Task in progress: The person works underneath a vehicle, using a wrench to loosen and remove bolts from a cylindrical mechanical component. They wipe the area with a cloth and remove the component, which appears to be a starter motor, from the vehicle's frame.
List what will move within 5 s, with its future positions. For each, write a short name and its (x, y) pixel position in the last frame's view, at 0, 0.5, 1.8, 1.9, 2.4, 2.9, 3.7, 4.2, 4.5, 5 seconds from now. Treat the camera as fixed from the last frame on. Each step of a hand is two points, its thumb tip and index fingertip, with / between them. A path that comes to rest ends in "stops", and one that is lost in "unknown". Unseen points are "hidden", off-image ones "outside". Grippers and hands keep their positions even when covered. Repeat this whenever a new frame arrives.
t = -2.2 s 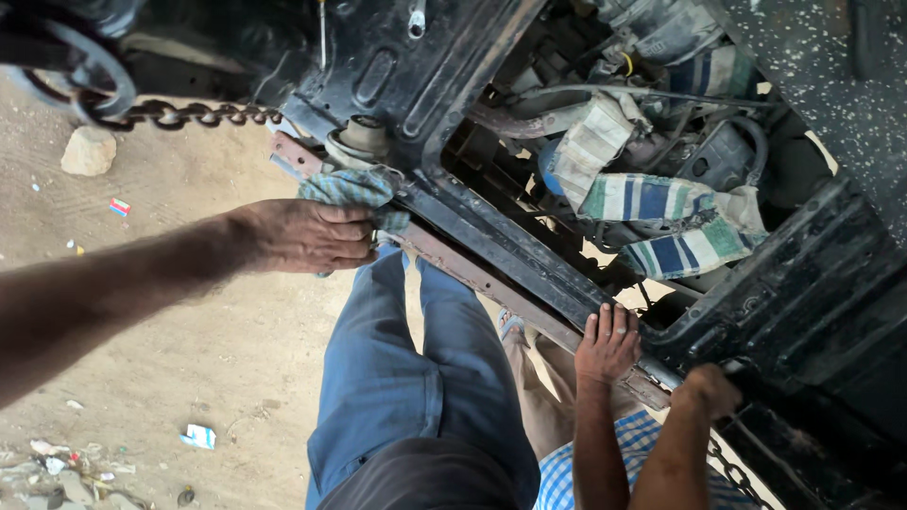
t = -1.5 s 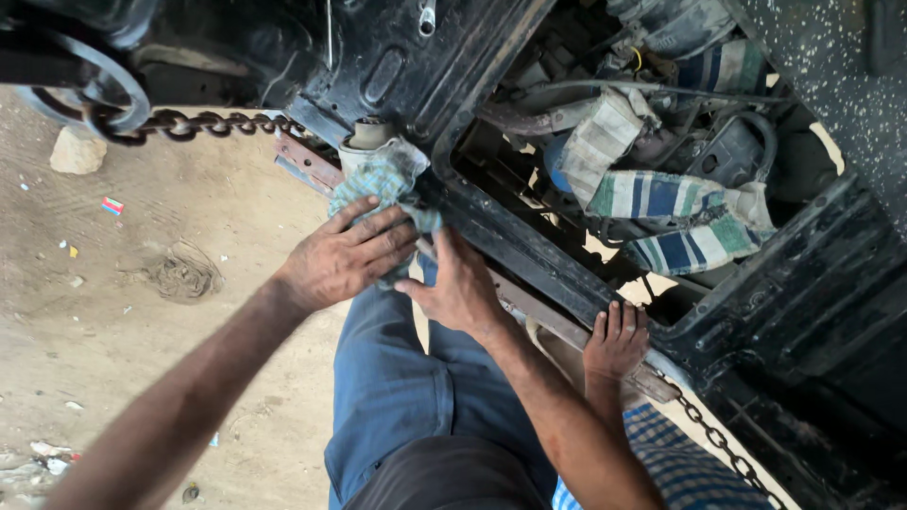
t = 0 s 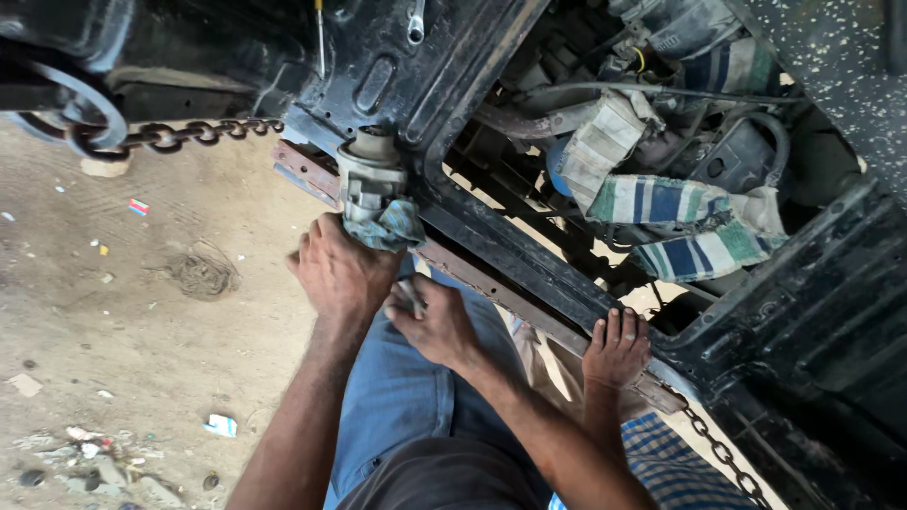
grey cylindrical starter motor: (373, 176) (378, 169) (390, 135) (391, 132) (391, 121) (392, 118) (372, 144) (394, 137) (389, 133) (390, 129)
blue-green rag: (383, 224) (361, 201) (350, 171) (348, 151) (343, 147) (345, 143) (348, 151) stops
silver socket wrench: (414, 297) (524, 287) (436, 239) (434, 234) (435, 171) (416, 162) (424, 183) stops
yellow-handled screwdriver: (319, 17) (319, 17) (319, 17) (319, 17) (319, 17) (319, 17) outside (370, 144) (399, 315) (422, 287)
left hand: (405, 237)/(344, 232) (381, 216)/(337, 170) (368, 202)/(352, 82) (354, 176)/(354, 74) (317, 127)/(357, 67) (329, 133)/(353, 85) (326, 123)/(361, 82) (321, 123)/(361, 86) (324, 127)/(358, 89) (324, 120)/(353, 89)
right hand: (603, 319)/(617, 307) (496, 281)/(501, 278) (439, 252)/(446, 244) (448, 254)/(447, 240) (462, 166)/(453, 169) (451, 164)/(444, 180) outside unknown

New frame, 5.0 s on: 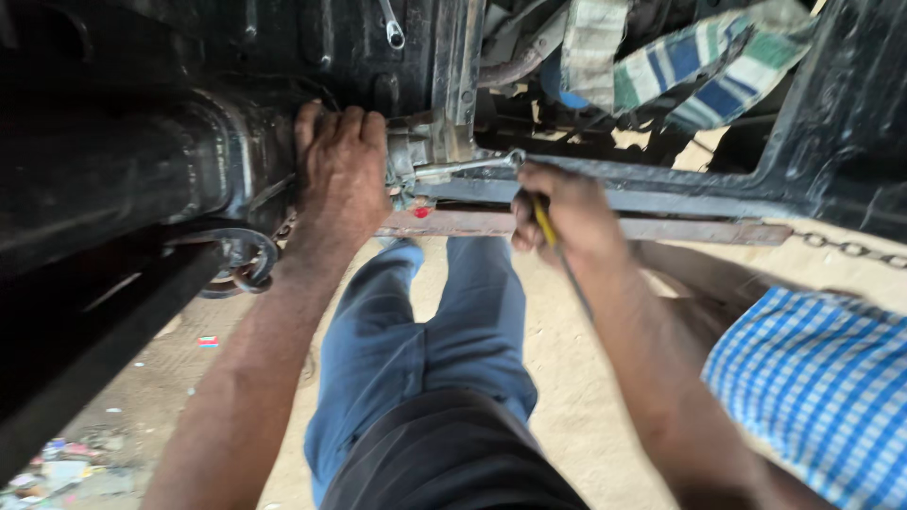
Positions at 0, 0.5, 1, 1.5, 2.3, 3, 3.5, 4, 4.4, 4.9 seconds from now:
blue-green rag: (395, 188) (396, 186) (394, 181) (391, 161) (385, 162) (389, 162) (393, 169) (395, 168) (398, 175) (393, 167)
silver socket wrench: (469, 166) (463, 174) (470, 163) (461, 160) (444, 165) (455, 127) (459, 133) (441, 131) (441, 139) (462, 126)
yellow-handled screwdriver: (547, 229) (535, 250) (544, 224) (552, 200) (532, 81) (543, 171) (536, 182) (530, 156) (524, 52) (530, 112)
left hand: (364, 170)/(374, 130) (364, 165)/(380, 136) (379, 174)/(385, 130) (386, 174)/(388, 118) (370, 162)/(380, 127) (369, 172)/(378, 133) stops
right hand: (528, 174)/(517, 176) (493, 159)/(498, 173) (495, 167)/(514, 148) (488, 141)/(487, 163) (493, 180)/(458, 162) (480, 117)/(471, 124) (478, 117)/(472, 123) (461, 134)/(457, 140) (480, 155)/(442, 133) (491, 132)/(468, 122)

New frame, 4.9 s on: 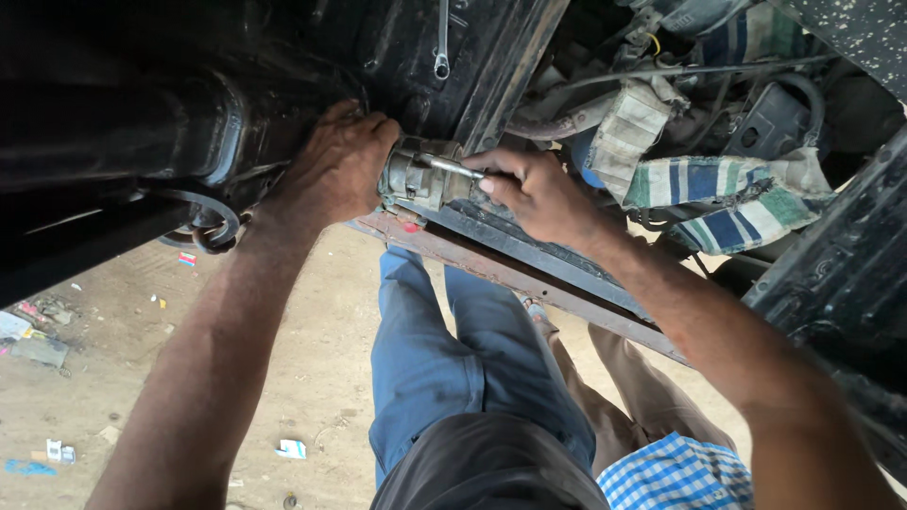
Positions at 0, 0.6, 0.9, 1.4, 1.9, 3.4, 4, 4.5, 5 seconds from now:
grey cylindrical starter motor: (412, 173) (413, 176) (414, 176) (412, 175) (414, 172) (408, 175) (423, 190) stops
blue-green rag: (384, 178) (384, 178) (385, 179) (383, 176) (382, 173) (379, 181) (410, 123) (416, 125) (402, 147)
silver socket wrench: (461, 169) (456, 169) (450, 167) (438, 161) (446, 164) (440, 160) (462, 172) (479, 177) (485, 175)
yellow-handled screwdriver: (526, 184) (513, 243) (503, 237) (551, 113) (567, 136) (548, 111) (561, 124) (627, 71) (379, 22)
left hand: (358, 172)/(386, 145) (359, 175)/(384, 146) (358, 179)/(382, 145) (368, 174)/(385, 145) (375, 185)/(400, 124) (370, 191)/(407, 119) (367, 180)/(445, 170) (393, 180)/(446, 160) (392, 176)/(452, 161)
right hand: (485, 186)/(468, 167) (487, 165)/(480, 168) (479, 162)/(457, 161) (480, 194)/(458, 164) (494, 195)/(465, 165) (500, 204)/(508, 191) (506, 201)/(517, 193) (582, 153)/(546, 126) (415, 28)/outside

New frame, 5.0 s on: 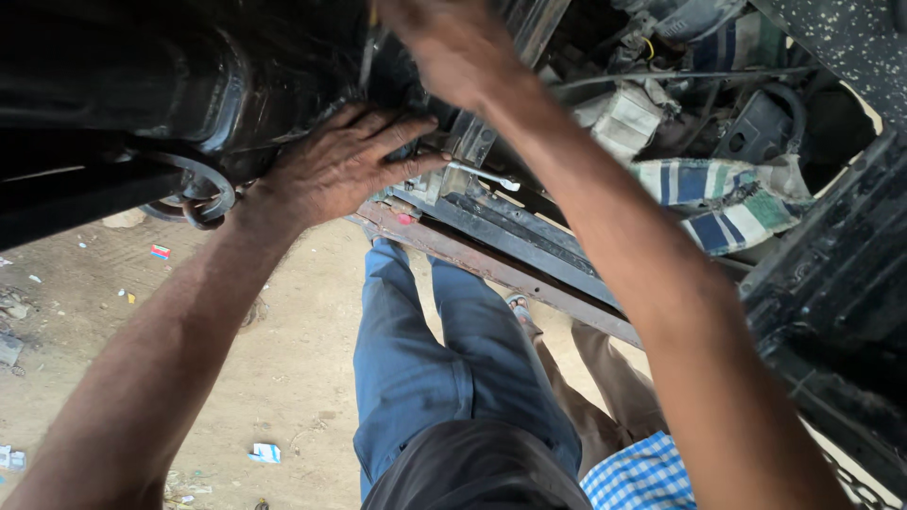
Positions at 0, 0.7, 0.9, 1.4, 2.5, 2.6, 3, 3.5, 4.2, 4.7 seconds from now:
blue-green rag: (397, 143) (377, 173) (377, 174) (376, 173) (383, 173) (383, 170) (383, 174) (380, 174) (382, 167) (382, 163)
silver socket wrench: (479, 173) (453, 163) (452, 165) (441, 157) (443, 161) (438, 158) (438, 165) (439, 163) (449, 162) (457, 160)
yellow-handled screwdriver: (373, 20) outside stops
left hand: (386, 171)/(446, 158) (350, 161)/(403, 83) (359, 181)/(403, 84) (364, 176)/(412, 88) (369, 186)/(417, 93) (376, 186)/(415, 91) (368, 193)/(418, 94) (368, 194)/(419, 89) (374, 189)/(420, 85) (373, 186)/(420, 82)
right hand: (414, 24)/outside (485, 181)/(496, 172) (466, 185)/(472, 172) (458, 179)/(462, 158) (466, 173)/(456, 171) (465, 181)/(455, 168) (465, 187)/(450, 175) (454, 174)/(456, 177) (469, 168)/(476, 183) (466, 169)/(478, 162)

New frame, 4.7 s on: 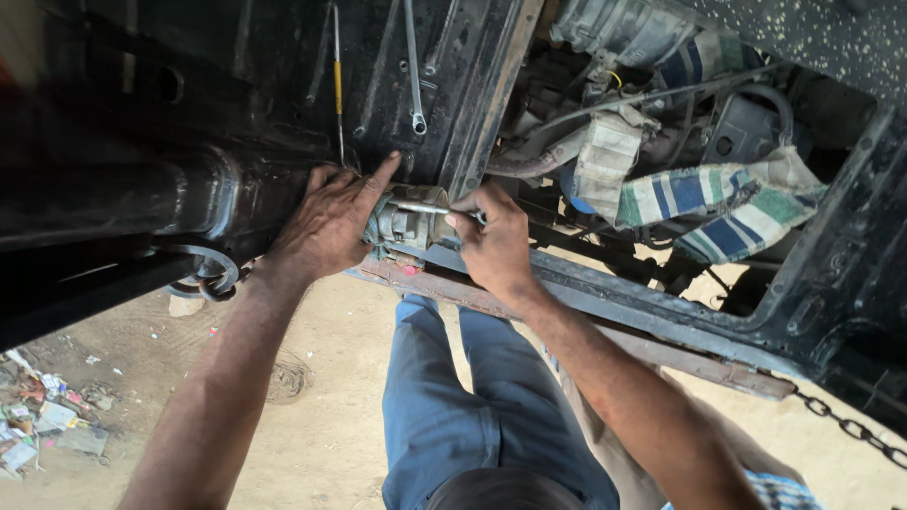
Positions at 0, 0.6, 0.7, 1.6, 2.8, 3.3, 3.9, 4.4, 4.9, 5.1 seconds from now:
silver socket wrench: (438, 210) (441, 216) (448, 211) (450, 208) (471, 228) (442, 241) (440, 244) (427, 242) stops
right hand: (448, 216)/(457, 208) (483, 226)/(470, 200) (475, 236)/(476, 202) (478, 211)/(478, 217) (481, 234)/(485, 229) (463, 236)/(466, 242) (456, 240)/(450, 255) (439, 255)/(441, 235) (467, 252)/(459, 225) (452, 252)/(461, 242)

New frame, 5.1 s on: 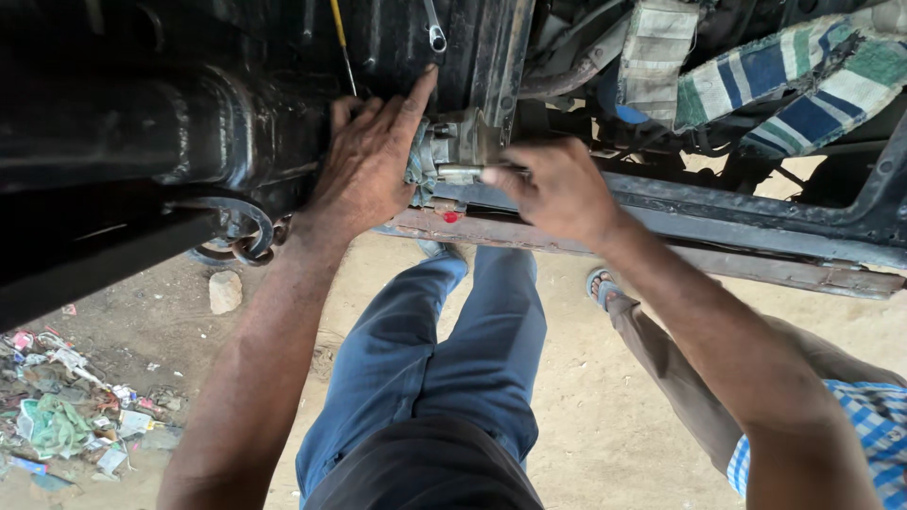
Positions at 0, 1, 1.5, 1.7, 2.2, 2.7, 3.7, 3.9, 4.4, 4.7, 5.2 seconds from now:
grey cylindrical starter motor: (449, 146) (451, 147) (452, 146) (455, 146) (457, 145) (449, 154) (431, 151) (431, 151) (438, 146) (443, 144) (445, 150)
blue-green rag: (418, 162) (419, 161) (420, 160) (423, 159) (425, 159) (421, 168) (397, 208) (389, 227) (403, 261) (409, 276) (417, 298)
silver socket wrench: (469, 171) (476, 167) (473, 169) (478, 168) (474, 171) (477, 178) (479, 182) (483, 187) (484, 194) (490, 192) (507, 198)
small cylindrical solenoid housing: hidden hidden hidden hidden hidden hidden (385, 192) (364, 216) hidden hidden hidden
left hand: (402, 187)/(424, 68) (402, 182)/(426, 69) (406, 186)/(426, 67) (410, 185)/(427, 68) (413, 189)/(428, 71) (403, 190)/(426, 78) (397, 223)/(350, 141) (410, 229)/(313, 152) unknown
right hand: (493, 178)/(500, 170) (523, 163)/(506, 154) (512, 172)/(514, 165) (515, 171)/(516, 166) (500, 184)/(515, 173) (521, 169)/(516, 157) (495, 187)/(498, 174) (500, 195)/(499, 180) (495, 200)/(500, 192) (498, 201)/(504, 191) (507, 204)/(516, 194)

